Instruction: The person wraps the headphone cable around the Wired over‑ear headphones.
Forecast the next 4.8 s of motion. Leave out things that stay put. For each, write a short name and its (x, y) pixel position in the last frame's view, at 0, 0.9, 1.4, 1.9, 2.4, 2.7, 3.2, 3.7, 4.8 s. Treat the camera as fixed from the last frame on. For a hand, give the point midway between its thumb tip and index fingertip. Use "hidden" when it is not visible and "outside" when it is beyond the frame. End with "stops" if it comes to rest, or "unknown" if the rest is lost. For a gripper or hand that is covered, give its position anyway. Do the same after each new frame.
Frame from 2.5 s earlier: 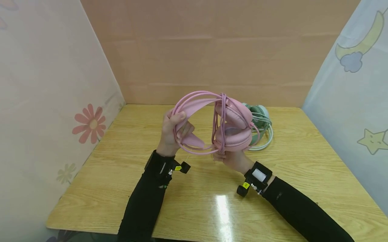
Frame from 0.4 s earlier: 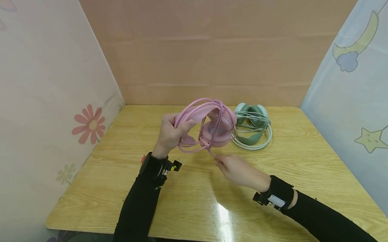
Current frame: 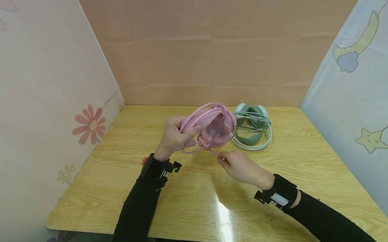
pink over-ear headphones with cable: (209, 127) (209, 128) (211, 132) (207, 135) (206, 137) (207, 139) stops
left hand: (200, 131) (206, 144) (208, 152) (214, 163) (215, 166) (216, 166) (215, 166) (216, 169) (192, 154)
right hand: (222, 164) (226, 146) (230, 130) (223, 129) (222, 138) (222, 140) (222, 142) (223, 143) (225, 148)

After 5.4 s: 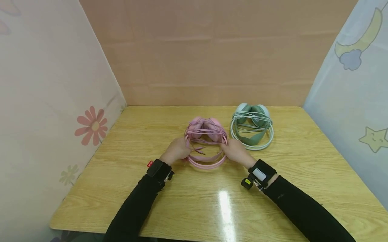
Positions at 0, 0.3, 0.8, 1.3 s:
pink over-ear headphones with cable: (206, 141) (201, 138) (191, 131) hidden
left hand: (191, 153) (185, 148) (177, 138) unknown
right hand: (227, 148) (221, 145) (209, 138) unknown

